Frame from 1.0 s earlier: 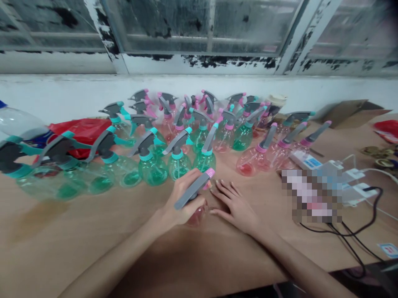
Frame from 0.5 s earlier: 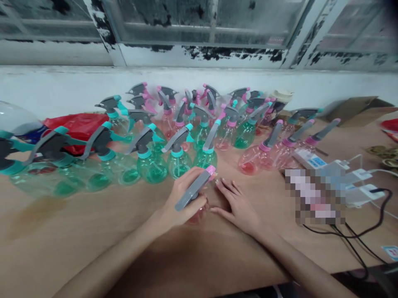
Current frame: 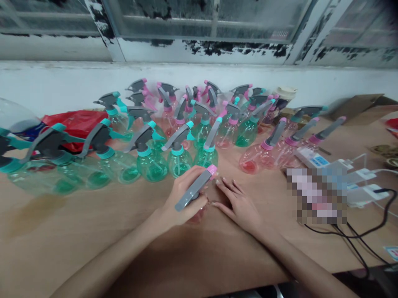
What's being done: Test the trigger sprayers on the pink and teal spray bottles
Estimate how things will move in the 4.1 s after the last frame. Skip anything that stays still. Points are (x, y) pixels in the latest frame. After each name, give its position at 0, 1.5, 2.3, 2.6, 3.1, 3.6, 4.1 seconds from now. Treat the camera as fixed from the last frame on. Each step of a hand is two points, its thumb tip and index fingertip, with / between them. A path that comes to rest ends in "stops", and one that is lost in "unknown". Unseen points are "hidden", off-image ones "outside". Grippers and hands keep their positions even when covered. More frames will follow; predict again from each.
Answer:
left hand: (202, 196)/(218, 180) (203, 196)/(218, 185) (203, 195)/(213, 191) (202, 194)/(216, 186) (204, 193)/(221, 182) (204, 194)/(217, 184) (204, 195)/(212, 194)

